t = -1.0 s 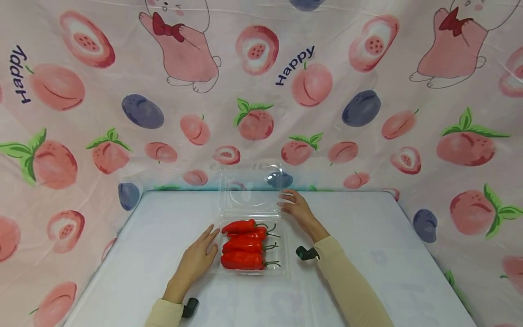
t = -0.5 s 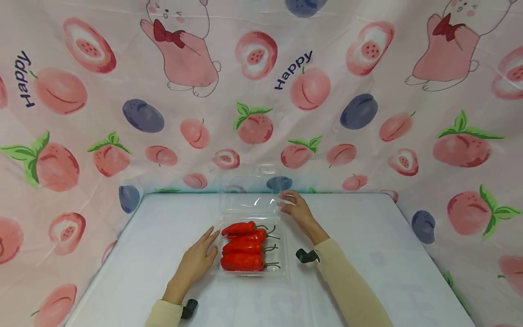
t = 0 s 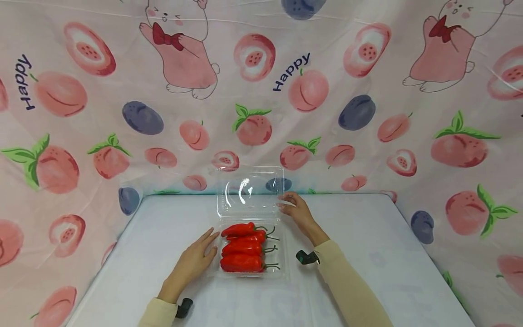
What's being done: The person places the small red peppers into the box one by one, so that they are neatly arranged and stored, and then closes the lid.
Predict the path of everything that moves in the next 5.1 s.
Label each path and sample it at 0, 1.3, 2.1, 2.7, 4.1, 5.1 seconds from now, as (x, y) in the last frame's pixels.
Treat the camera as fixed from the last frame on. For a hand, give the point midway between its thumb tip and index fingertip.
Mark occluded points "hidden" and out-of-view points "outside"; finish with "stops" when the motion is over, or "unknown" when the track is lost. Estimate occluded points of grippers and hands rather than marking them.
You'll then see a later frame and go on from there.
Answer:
left hand: (220, 240) (213, 198) (213, 180) (218, 179) (213, 192) (212, 205)

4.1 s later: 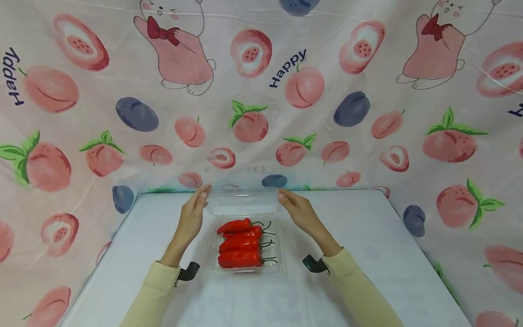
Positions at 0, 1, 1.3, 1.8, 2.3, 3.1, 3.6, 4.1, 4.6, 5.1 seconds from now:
left hand: (210, 189) (209, 202) (209, 207) (210, 212) (214, 216) (216, 224) (216, 228) (216, 233) (214, 236) (214, 239)
right hand: (280, 192) (280, 202) (280, 207) (280, 212) (280, 217) (279, 225) (279, 229) (279, 232) (281, 235) (282, 237)

